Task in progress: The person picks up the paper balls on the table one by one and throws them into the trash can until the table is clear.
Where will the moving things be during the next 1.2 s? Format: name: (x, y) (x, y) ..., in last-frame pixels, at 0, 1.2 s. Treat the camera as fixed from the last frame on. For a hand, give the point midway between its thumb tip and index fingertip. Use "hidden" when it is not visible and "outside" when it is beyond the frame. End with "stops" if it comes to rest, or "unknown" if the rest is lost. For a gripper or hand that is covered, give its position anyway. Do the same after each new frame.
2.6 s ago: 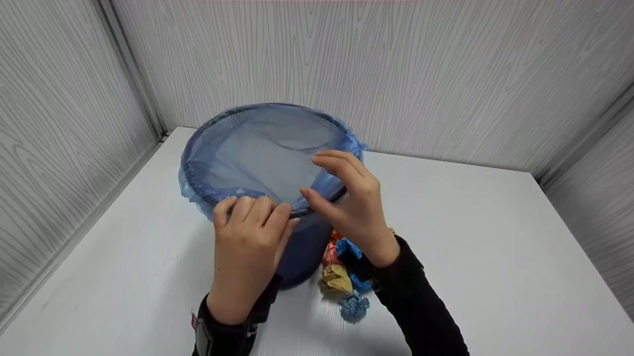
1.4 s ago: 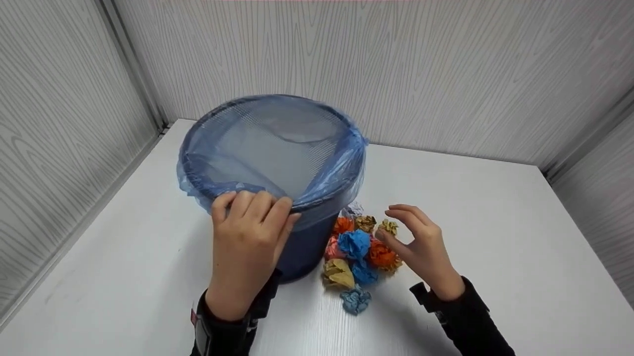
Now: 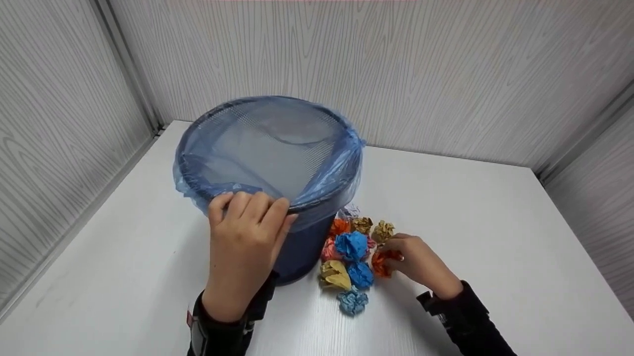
large orange paper ball: (384, 262) (366, 224)
right hand: (376, 254) (372, 218)

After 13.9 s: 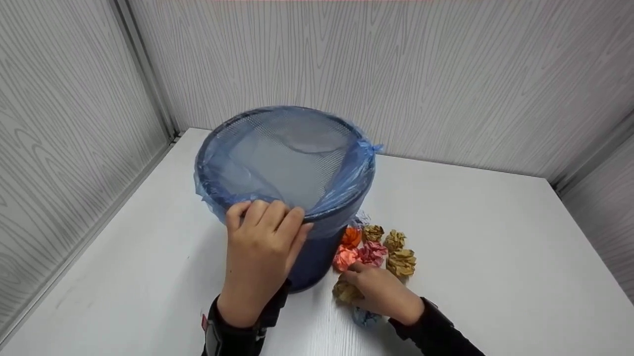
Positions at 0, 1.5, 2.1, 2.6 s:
tan paper ball: (346, 290) (371, 254) (383, 237) (389, 230)
medium blue paper ball: hidden (389, 266) (377, 267) (368, 296)
right hand: (343, 288) (363, 252) (375, 234) (387, 227)

